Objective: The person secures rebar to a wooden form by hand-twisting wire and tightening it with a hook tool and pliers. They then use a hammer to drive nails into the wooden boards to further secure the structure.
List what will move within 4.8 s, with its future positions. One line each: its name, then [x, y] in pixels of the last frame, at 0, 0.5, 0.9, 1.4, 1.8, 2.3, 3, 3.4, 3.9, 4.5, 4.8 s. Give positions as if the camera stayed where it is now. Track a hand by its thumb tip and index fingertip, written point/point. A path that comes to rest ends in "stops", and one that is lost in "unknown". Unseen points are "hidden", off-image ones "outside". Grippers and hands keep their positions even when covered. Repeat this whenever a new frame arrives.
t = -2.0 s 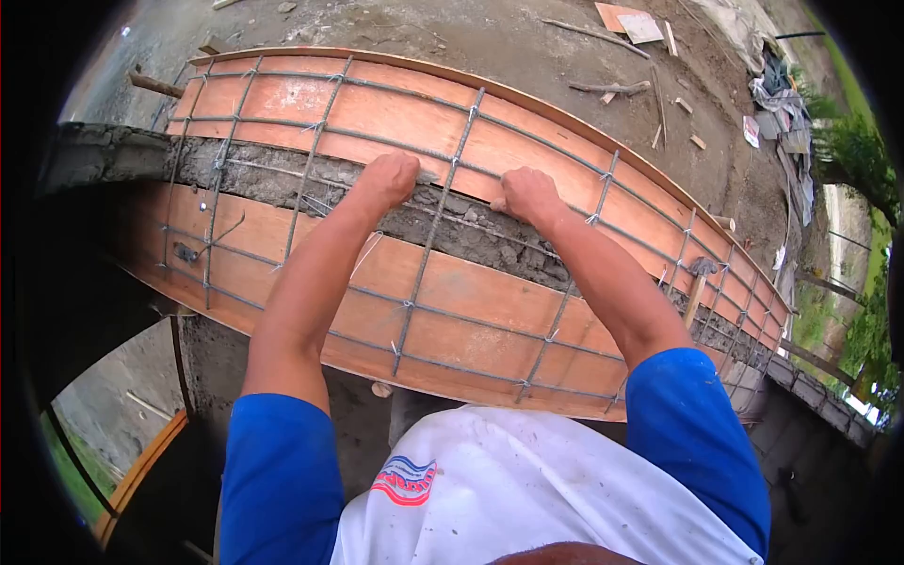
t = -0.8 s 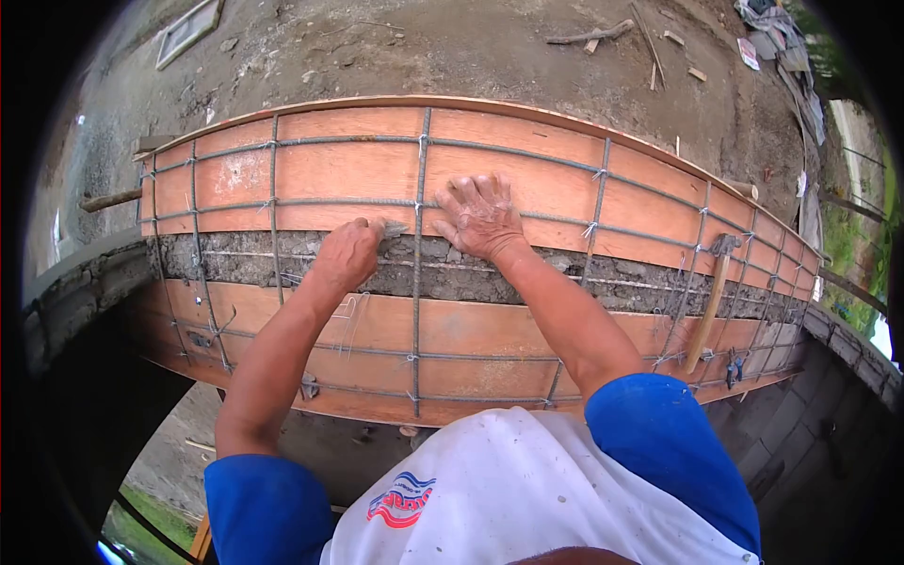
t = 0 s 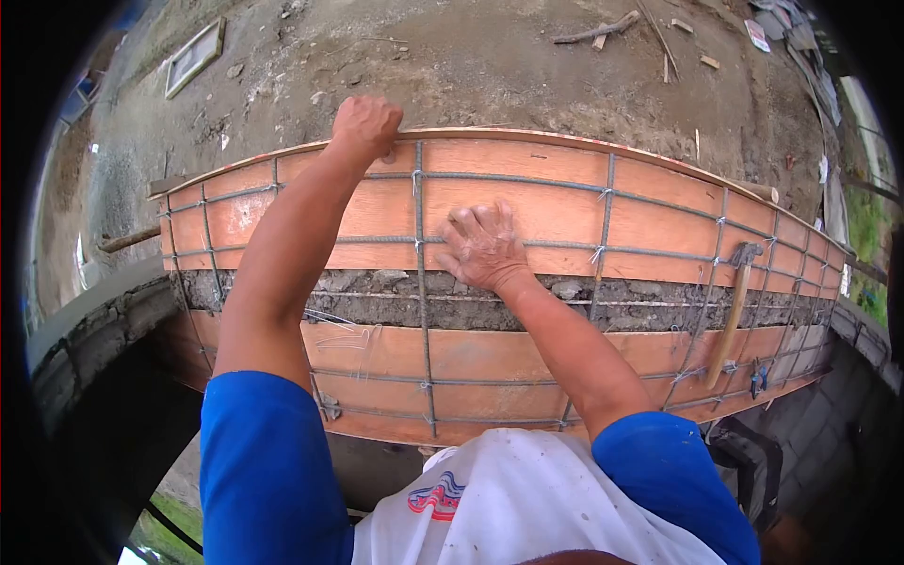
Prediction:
small gray stone spacer: hidden hidden hidden [409, 322] [428, 466] [395, 465] [403, 481] [485, 513] [549, 503] [623, 418] [633, 361]
left hand: [383, 149]/[381, 131] [389, 149]/[381, 135] [387, 150]/[382, 133] [427, 329]/[413, 320] [439, 475]/[434, 465] [403, 473]/[404, 467] [415, 494]/[415, 477] [477, 539]/[487, 507] [486, 516]/[478, 497] [369, 369]/[345, 341] [358, 363]/[353, 358]
right hand: [445, 257]/[447, 224] [443, 256]/[446, 208] [443, 255]/[444, 208] [437, 260]/[438, 213] [431, 259]/[423, 219] [436, 267]/[430, 229] [430, 504]/[406, 482] [488, 510]/[482, 499] [536, 508]/[536, 502] [606, 420]/[620, 400] [623, 366]/[644, 346]

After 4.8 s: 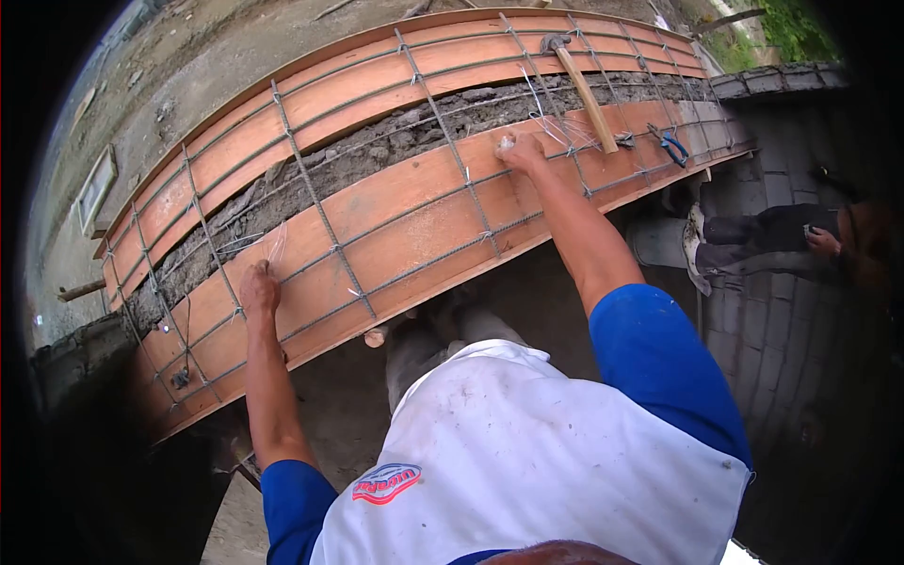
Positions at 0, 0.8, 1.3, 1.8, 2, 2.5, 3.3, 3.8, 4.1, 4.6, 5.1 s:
small gray stone spacer: [506, 143] [485, 157] [485, 157] [485, 157] [484, 156] [454, 98] [404, 85] [381, 143] hidden hidden hidden
bunch of thin tie wires: [275, 250] [408, 208] [469, 178] [394, 203] [387, 191] [381, 196] stops
thin folded tie wire: hidden hidden hidden hidden hidden hidden hidden hidden hidden [391, 185] [424, 154]
left hand: [272, 265]/[269, 268] [388, 221]/[381, 214] [476, 175]/[476, 167] [411, 194]/[404, 193] [435, 159]/[423, 148] [467, 106]/[456, 99] [414, 81]/[409, 86] [388, 145]/[378, 135] [379, 208]/[375, 188] [365, 196]/[367, 195] [424, 170]/[421, 174]
right hand: [501, 151]/[510, 132] [470, 191]/[468, 192] [497, 160]/[495, 165] [495, 147]/[493, 134] [485, 154]/[482, 144] [452, 99]/[458, 99] [442, 83]/[439, 69] [453, 78]/[454, 67] [459, 105]/[461, 100] [427, 177]/[426, 176] [428, 129]/[432, 147]

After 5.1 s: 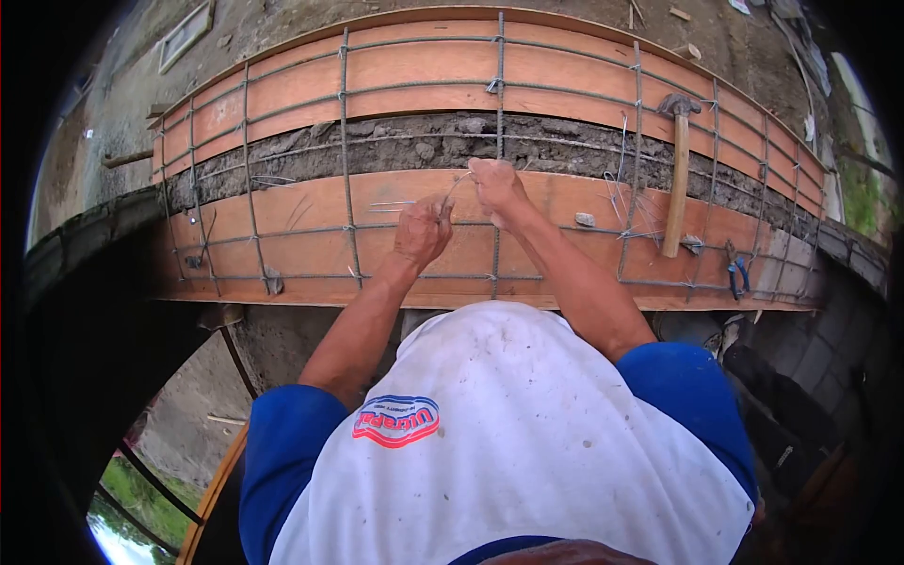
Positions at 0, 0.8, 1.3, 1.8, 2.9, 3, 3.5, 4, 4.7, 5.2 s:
rebar hook tool with wrapped handle: [205, 244] [205, 244] [205, 244] [205, 244] [205, 244] [200, 242] [273, 269] [414, 208] [502, 104] [428, 180]
thin folded tie wire: [455, 186] [486, 121] [495, 132] [505, 137] stops
left hand: [448, 204]/[444, 206] [476, 127]/[468, 134] [476, 122]/[469, 121] [504, 150]/[501, 156] [221, 232]/[218, 223] [213, 227]/[212, 222] [226, 213]/[240, 217] [437, 213]/[440, 214] [543, 111]/[548, 112] [476, 201]/[460, 185]
right hand: [470, 161]/[468, 181] [500, 159]/[520, 134] [511, 156]/[516, 139] [516, 131]/[519, 136] [500, 138]/[507, 133] [487, 144]/[504, 134] [500, 139]/[505, 144] [499, 147]/[496, 149] [496, 144]/[491, 140] [498, 149]/[502, 155]

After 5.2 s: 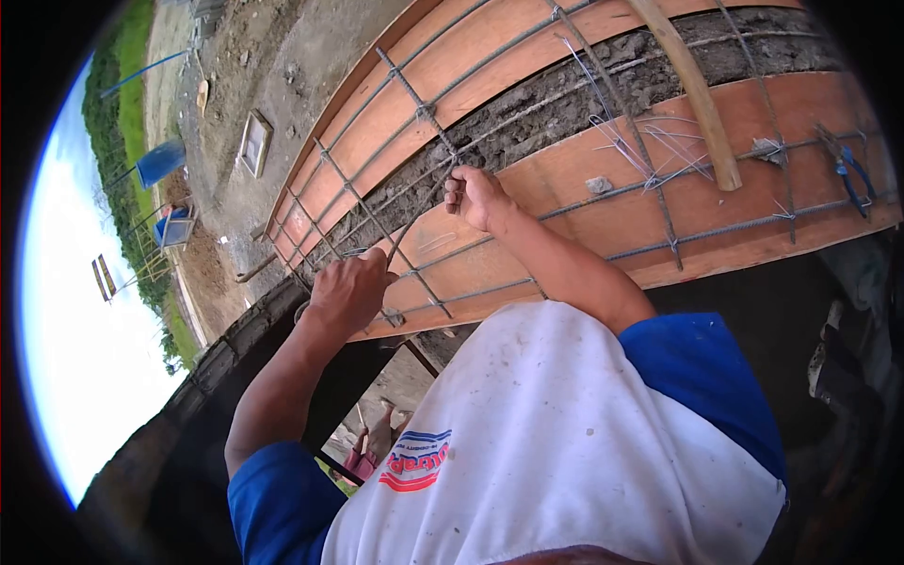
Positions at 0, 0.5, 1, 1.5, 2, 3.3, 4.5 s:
rebar hook tool with wrapped handle: [387, 254] [369, 235] [337, 218] [392, 256] [356, 239] [379, 244] [372, 267]
left hand: [390, 278]/[370, 275] [363, 265]/[350, 262] [330, 227]/[326, 247] [379, 263]/[388, 288] [350, 250]/[338, 254] [367, 260]/[373, 280] [367, 305]/[380, 306]
right hand: [453, 173]/[455, 179] [448, 157]/[455, 172] [448, 161]/[448, 172] [446, 154]/[432, 176] [432, 149]/[427, 165] [439, 175]/[447, 186] [436, 220]/[443, 196]

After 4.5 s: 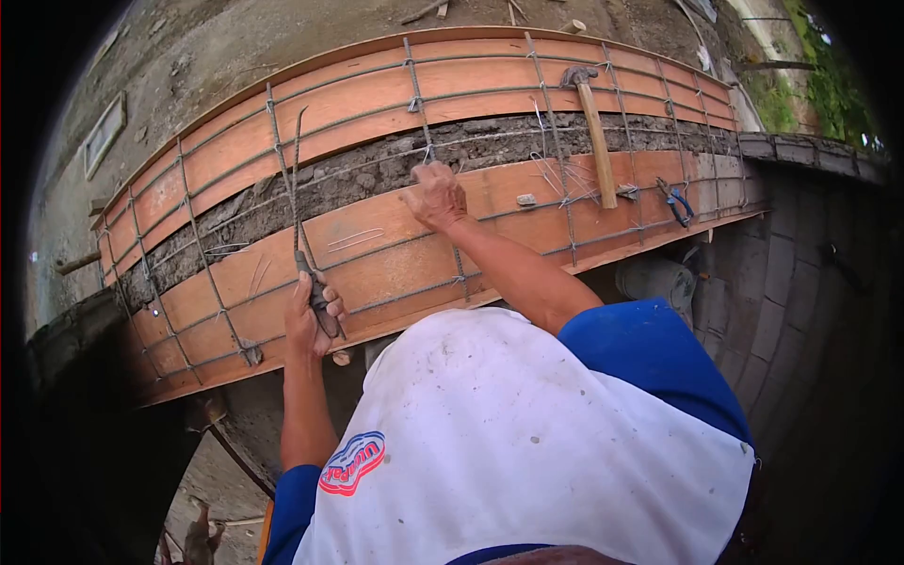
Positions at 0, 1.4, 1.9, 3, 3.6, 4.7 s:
rebar hook tool with wrapped handle: [298, 237] [276, 330] [248, 305] stops
thin folded tie wire: hidden [293, 341] [191, 380] [185, 236] [194, 236] [191, 247]
left hand: [300, 273]/[319, 277] [293, 341]/[290, 336] [191, 379]/[199, 381] [180, 237]/[182, 236] [193, 232]/[194, 232] [189, 315]/[192, 320]
right hand: [405, 194]/[417, 175] [309, 329]/[317, 319] [203, 370]/[215, 382] [208, 238]/[197, 224] [206, 245]/[201, 234] [242, 283]/[255, 274]

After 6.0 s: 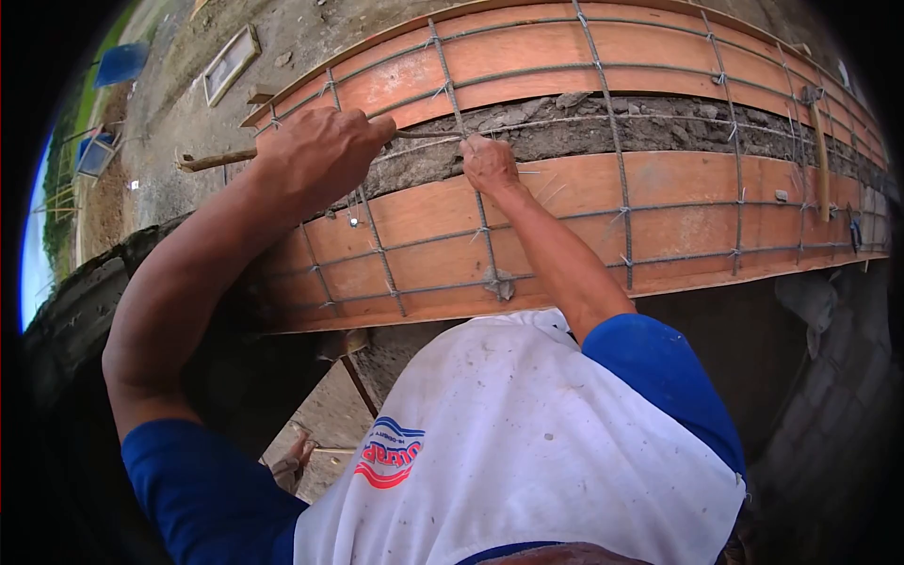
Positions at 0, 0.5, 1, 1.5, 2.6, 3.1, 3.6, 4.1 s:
rebar hook tool with wrapped handle: [381, 134] [393, 239] [328, 174] [442, 197] [360, 189] [323, 176] [291, 209] [363, 303]
thin folded tie wire: [514, 172] [514, 172] [514, 172] [514, 172] [518, 145] [484, 118] [451, 122] [468, 287]
left hand: [369, 132]/[367, 125] [384, 250]/[390, 273] [306, 191]/[303, 186] [423, 254]/[402, 253] [326, 213]/[327, 219] [314, 195]/[295, 201] [311, 230]/[319, 242] [444, 310]/[467, 294]
right hand: [463, 144]/[469, 151] [465, 150]/[468, 150] [462, 201]/[464, 193] [515, 193]/[517, 186] [537, 157]/[539, 152] [454, 135]/[489, 137] [444, 142]/[464, 145] [460, 310]/[446, 306]

